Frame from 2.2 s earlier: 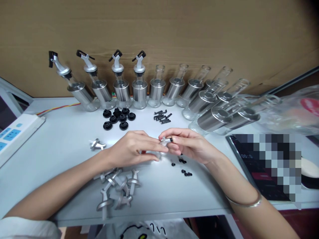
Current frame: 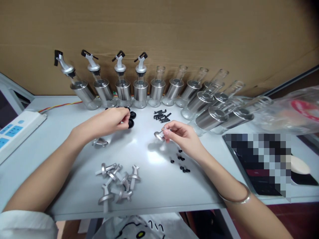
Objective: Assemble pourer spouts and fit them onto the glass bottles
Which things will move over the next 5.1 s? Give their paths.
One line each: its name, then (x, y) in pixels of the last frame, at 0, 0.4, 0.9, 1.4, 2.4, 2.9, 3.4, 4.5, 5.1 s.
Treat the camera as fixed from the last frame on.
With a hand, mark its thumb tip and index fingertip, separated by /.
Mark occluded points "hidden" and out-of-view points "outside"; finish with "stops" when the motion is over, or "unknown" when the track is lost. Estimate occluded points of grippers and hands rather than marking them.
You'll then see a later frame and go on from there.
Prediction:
black ribbed stopper: (130, 123) (139, 122) (148, 132) (150, 131) (157, 136) (155, 139) (157, 140) (153, 140) (160, 136)
left hand: (124, 123)/(122, 125) (137, 120)/(130, 121) (139, 131)/(138, 132) (144, 129)/(143, 129) (156, 141)/(155, 139) (153, 142)/(155, 145) (155, 145)/(156, 145) (155, 144)/(154, 140) (156, 137)/(159, 127)
right hand: (162, 132)/(164, 133) (168, 132)/(171, 132) (165, 136)/(168, 133) (163, 136)/(167, 133) (164, 143)/(161, 138) (159, 144)/(161, 140) (162, 143)/(164, 142) (161, 138)/(158, 137) (160, 140)/(155, 131)

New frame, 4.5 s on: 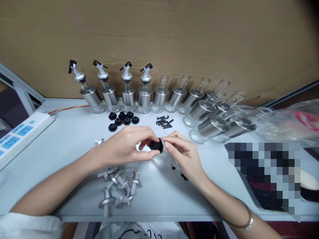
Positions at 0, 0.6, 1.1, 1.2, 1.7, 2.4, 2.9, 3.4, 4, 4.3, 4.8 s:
silver pourer spout: (161, 144) (162, 140) (160, 142) (159, 142) (157, 144) (157, 146) (157, 148) (160, 141) (163, 140) (163, 141) (162, 134)
black ribbed stopper: (156, 145) (161, 142) (159, 145) (159, 145) (156, 148) (156, 151) (157, 152) (160, 145) (163, 144) (163, 145) (163, 140)
left hand: (158, 150)/(156, 146) (158, 143)/(161, 132) (157, 147)/(160, 140) (156, 148)/(160, 141) (154, 154)/(160, 143) (154, 156)/(160, 146) (154, 157)/(160, 150) (156, 151)/(158, 140) (163, 156)/(161, 141) (167, 156)/(159, 142) (163, 147)/(164, 135)
right hand: (163, 143)/(160, 143) (162, 145)/(158, 137) (162, 149)/(155, 141) (161, 150)/(154, 140) (158, 155)/(153, 146) (160, 159)/(155, 150) (161, 160)/(157, 151) (160, 152)/(160, 141) (166, 146)/(166, 143) (166, 149)/(164, 143) (164, 147)/(166, 137)

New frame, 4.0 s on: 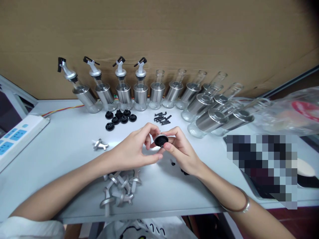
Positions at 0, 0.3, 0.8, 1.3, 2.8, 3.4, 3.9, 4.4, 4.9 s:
silver pourer spout: (161, 137) (161, 138) (160, 131) (159, 131) (153, 136) (154, 139) (157, 142) (155, 139) (155, 138)
black ribbed stopper: (161, 141) (161, 142) (160, 137) (159, 138) (150, 141) (151, 144) (155, 147) (152, 144) (151, 144)
black spout lever: (165, 123) (165, 123) (165, 123) (165, 123) (165, 122) (168, 131) (166, 132) (163, 128) (161, 129)
left hand: (161, 153)/(159, 138) (165, 153)/(157, 139) (161, 144)/(162, 132) (157, 142)/(163, 132) (151, 145)/(153, 142) (151, 147)/(153, 145) (152, 151)/(159, 140) (150, 148)/(159, 117) (148, 146)/(160, 120)
right hand: (164, 143)/(164, 140) (164, 146)/(161, 140) (162, 144)/(164, 133) (160, 145)/(164, 132) (169, 133)/(162, 127) (173, 132)/(166, 128) (172, 133)/(170, 135) (170, 131)/(169, 135) (166, 134)/(166, 137)

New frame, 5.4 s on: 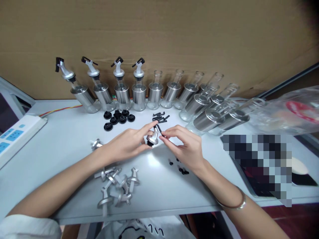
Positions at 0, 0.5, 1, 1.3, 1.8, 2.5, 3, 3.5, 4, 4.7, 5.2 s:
silver pourer spout: (154, 137) (154, 134) (154, 135) (154, 136) (154, 136) (155, 133) (157, 129) (158, 132) (159, 131) (156, 134) (158, 132)
black ribbed stopper: (151, 142) (152, 141) (152, 142) (153, 142) (152, 143) (154, 141) (157, 135) (158, 138) (159, 136) (156, 142) (159, 138)
left hand: (147, 145)/(157, 123) (150, 144)/(156, 120) (152, 145)/(157, 120) (153, 146)/(157, 120) (153, 146)/(156, 121) (155, 147)/(154, 122) (157, 140)/(158, 128) (153, 136)/(159, 134) (155, 136)/(159, 128) (153, 137)/(159, 136) (155, 140)/(164, 132)
right hand: (162, 136)/(161, 139) (157, 143)/(157, 122) (158, 142)/(157, 124) (158, 142)/(156, 125) (158, 143)/(155, 127) (157, 139)/(158, 139) (162, 134)/(159, 135) (162, 139)/(158, 135) (160, 141)/(159, 134) (161, 145)/(159, 139) (163, 143)/(162, 136)

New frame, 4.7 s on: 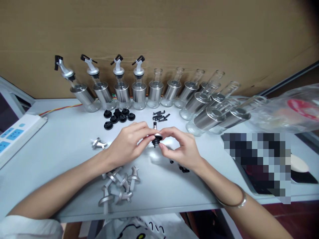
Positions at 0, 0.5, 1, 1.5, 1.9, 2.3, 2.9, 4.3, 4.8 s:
silver pourer spout: (156, 133) (159, 130) (157, 132) (155, 136) (156, 134) (161, 130) (161, 133) (163, 137) (160, 137)
black spout lever: (155, 124) (158, 123) (155, 125) (156, 125) (156, 125) (164, 122) (164, 126) (163, 127) (159, 126)
left hand: (154, 135)/(159, 134) (155, 138)/(165, 130) (153, 141)/(163, 132) (150, 145)/(158, 136) (151, 143)/(155, 139) (157, 142)/(162, 129) (156, 142)/(171, 133) (160, 146)/(163, 135) (160, 146)/(162, 137)
right hand: (161, 143)/(159, 137) (164, 142)/(163, 134) (162, 142)/(159, 135) (161, 146)/(158, 141) (161, 144)/(159, 138) (159, 143)/(165, 133) (160, 143)/(165, 135) (160, 143)/(168, 140) (161, 144)/(164, 135)

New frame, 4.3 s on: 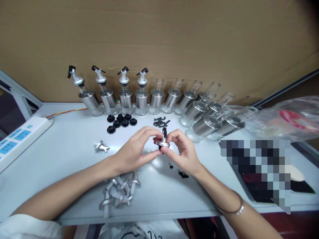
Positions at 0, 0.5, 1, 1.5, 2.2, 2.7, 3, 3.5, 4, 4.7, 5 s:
silver pourer spout: (163, 142) (161, 142) (160, 143) (162, 137) (177, 127) (189, 124) (186, 126) (182, 128) (180, 119) (161, 116) (161, 118)
black ribbed stopper: (161, 148) (161, 148) (159, 149) (162, 143) (177, 133) (177, 133) (178, 133) (178, 133) (174, 127) (158, 126) (159, 128)
black spout lever: (164, 132) (161, 131) (160, 131) (163, 126) (178, 117) (194, 112) (191, 114) (185, 115) (189, 110) (167, 106) (168, 110)
glass bottle with steel sleeve: (157, 98) (157, 98) (157, 98) (157, 98) (157, 99) (162, 88) (157, 134) (153, 140) stops
left hand: (161, 150)/(165, 139) (161, 150)/(163, 141) (159, 149)/(165, 142) (159, 147)/(165, 137) (160, 86)/(164, 75) (170, 68)/(164, 14) (164, 123)/(148, 105) (161, 135)/(148, 119) (164, 140)/(156, 120) (165, 141)/(168, 125) (161, 142)/(166, 134)
right hand: (161, 147)/(169, 145) (162, 148)/(164, 140) (160, 148)/(161, 139) (164, 142)/(161, 133) (174, 133)/(170, 125) (182, 130)/(184, 118) (180, 130)/(182, 120) (178, 132)/(179, 119) (177, 128)/(183, 124) (160, 132)/(152, 115) (156, 136)/(153, 116)

